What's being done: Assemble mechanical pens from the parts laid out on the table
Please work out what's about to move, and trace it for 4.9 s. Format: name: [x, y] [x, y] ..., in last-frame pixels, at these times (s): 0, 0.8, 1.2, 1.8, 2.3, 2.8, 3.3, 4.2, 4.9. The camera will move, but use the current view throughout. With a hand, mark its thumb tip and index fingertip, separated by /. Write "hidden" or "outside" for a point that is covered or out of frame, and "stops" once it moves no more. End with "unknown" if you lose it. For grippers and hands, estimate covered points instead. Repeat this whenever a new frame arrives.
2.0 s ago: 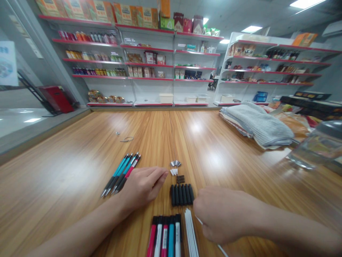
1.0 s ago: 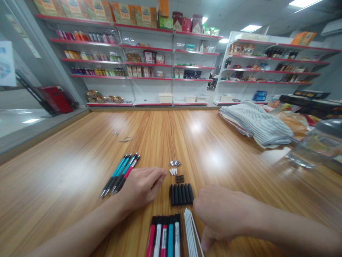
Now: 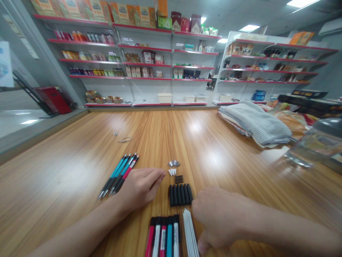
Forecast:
pink pen barrel with black end: hidden hidden hidden [154, 175] [175, 161] [175, 164] [186, 158] [183, 161] [180, 163]
left hand: [161, 178]/[166, 176] [161, 178]/[166, 176] [159, 172]/[162, 172] [153, 159]/[155, 150] [166, 167]/[171, 163] [169, 171]/[171, 174] [165, 172]/[164, 175] [160, 173]/[163, 175] [161, 180]/[171, 178]
right hand: [199, 254]/[212, 228] [204, 250]/[211, 235] [205, 173]/[207, 172] [170, 188]/[160, 174] [182, 162]/[179, 158] [180, 162]/[177, 161] [190, 152]/[189, 156] [185, 154]/[186, 159] [183, 156]/[183, 161]

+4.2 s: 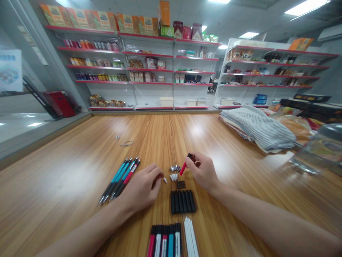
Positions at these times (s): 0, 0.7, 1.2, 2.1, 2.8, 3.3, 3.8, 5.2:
pink pen barrel with black end: [185, 166] [182, 169] [182, 169] [170, 187] [128, 252] outside outside [142, 250]
pink pen with black clip: [128, 178] [128, 178] [128, 178] [128, 178] [128, 178] [128, 178] [128, 178] [133, 169]
left hand: [161, 178]/[164, 180] [162, 185]/[172, 184] [163, 185]/[173, 183] [172, 181]/[179, 167] [141, 228]/[147, 215] [149, 226]/[149, 229] [150, 227]/[148, 231] [133, 178]/[130, 174]
right hand: [187, 159]/[188, 164] [185, 161]/[185, 166] [184, 162]/[185, 167] [176, 180]/[178, 179] [186, 161]/[183, 168] stops

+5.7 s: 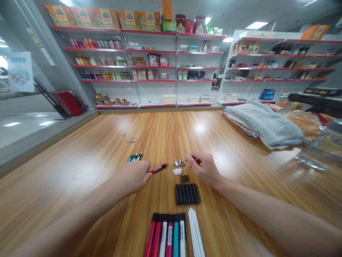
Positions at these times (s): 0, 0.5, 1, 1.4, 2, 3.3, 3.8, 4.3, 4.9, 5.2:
pink pen with black clip: [152, 171] [158, 161] [168, 158] [171, 161] [170, 166] [170, 169] stops
black pen grip section: [163, 166] [174, 155] [181, 159] [184, 160] [179, 165] [175, 169] stops
left hand: [151, 171]/[145, 174] [166, 161]/[161, 161] [161, 159]/[161, 159] [164, 163]/[161, 170] [169, 169]/[168, 169] [165, 173]/[168, 176] [164, 175]/[167, 178] [164, 175]/[165, 179] [169, 171]/[170, 174] [168, 172]/[171, 174]
right hand: [188, 157]/[187, 164] [182, 168]/[179, 153] [188, 159]/[188, 165] [190, 156]/[195, 166] [185, 161]/[192, 172] [182, 167]/[189, 175] [182, 172]/[184, 175] [181, 171]/[182, 175] [181, 169]/[188, 175] [181, 171]/[185, 176]

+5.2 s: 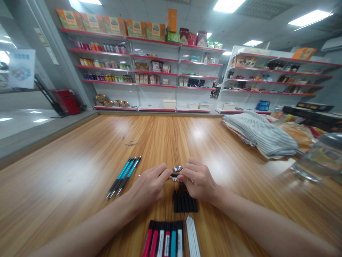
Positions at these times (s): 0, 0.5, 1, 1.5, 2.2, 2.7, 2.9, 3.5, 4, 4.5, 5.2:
pink pen with black clip: [170, 176] [171, 176] [166, 173] [166, 188] [160, 174] [161, 179] [160, 177] [161, 175] [162, 173] [164, 173] [164, 176]
silver cone pen tip: hidden hidden hidden [174, 191] [167, 174] [167, 180] [166, 178] [167, 174] [169, 173] [172, 172] [172, 172]
black pen grip section: [175, 175] [174, 176] [169, 173] [169, 189] [163, 174] [163, 179] [162, 177] [163, 175] [164, 173] [166, 172] [167, 176]
left hand: [167, 177]/[170, 179] [165, 178]/[171, 180] [167, 177]/[167, 176] [168, 182]/[175, 179] [156, 173]/[166, 171] [163, 178]/[169, 178] [162, 176]/[169, 174] [165, 175]/[167, 170] [168, 174]/[166, 173] [167, 172]/[168, 172] [166, 175]/[172, 175]
right hand: [180, 177]/[184, 182] [180, 177]/[179, 179] [183, 171]/[178, 169] [177, 181]/[180, 183] [187, 161]/[189, 168] stops

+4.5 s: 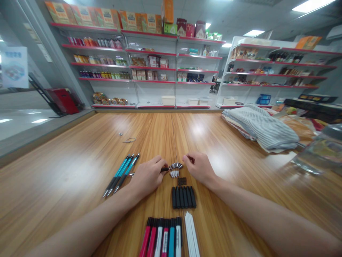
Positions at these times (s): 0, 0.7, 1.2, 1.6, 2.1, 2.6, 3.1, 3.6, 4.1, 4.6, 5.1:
pink pen with black clip: [162, 170] [162, 172] [162, 175] [161, 177] [161, 176] [161, 177] [161, 176] [170, 171] [170, 169] [169, 171] [170, 173]
black pen grip section: [164, 169] [165, 172] [164, 174] [163, 177] [164, 176] [164, 176] [163, 177] [173, 170] [178, 168] stops
left hand: [166, 169]/[166, 169] [164, 172]/[170, 171] [162, 175]/[172, 171] [162, 176]/[173, 173] [162, 176]/[173, 172] [162, 176]/[174, 172] [160, 176]/[171, 172] [170, 174]/[172, 172] [168, 175]/[170, 174] [171, 176]/[172, 172] [172, 177]/[173, 173]
right hand: [185, 156]/[188, 165] [185, 156]/[188, 166] [185, 156]/[188, 166] [185, 156]/[188, 166] [186, 156]/[189, 166] [186, 157]/[189, 166] [184, 160]/[184, 163] [176, 172]/[179, 176] [178, 171]/[178, 170] [180, 169]/[177, 165] [180, 171]/[175, 162]

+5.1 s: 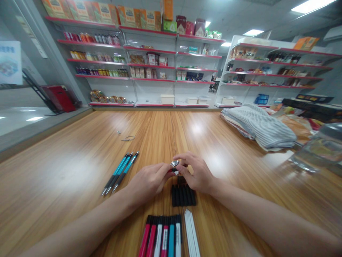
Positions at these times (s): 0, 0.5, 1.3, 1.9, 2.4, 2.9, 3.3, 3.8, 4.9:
black pen grip section: [178, 168] [179, 166] [182, 163] [184, 164] [196, 159] [197, 166] stops
small dark metal spring: hidden hidden hidden hidden [188, 165] [190, 179] [190, 177] [187, 177] [185, 177]
left hand: [172, 175]/[172, 172] [167, 173]/[169, 174] [167, 172]/[160, 178] stops
right hand: [180, 169]/[175, 160] [180, 169]/[175, 167] [186, 159]/[185, 165] [180, 168]/[178, 163] [188, 165]/[189, 167] [192, 180]/[189, 178] [192, 176]/[189, 176] [189, 177]/[188, 174] [188, 178]/[188, 175]

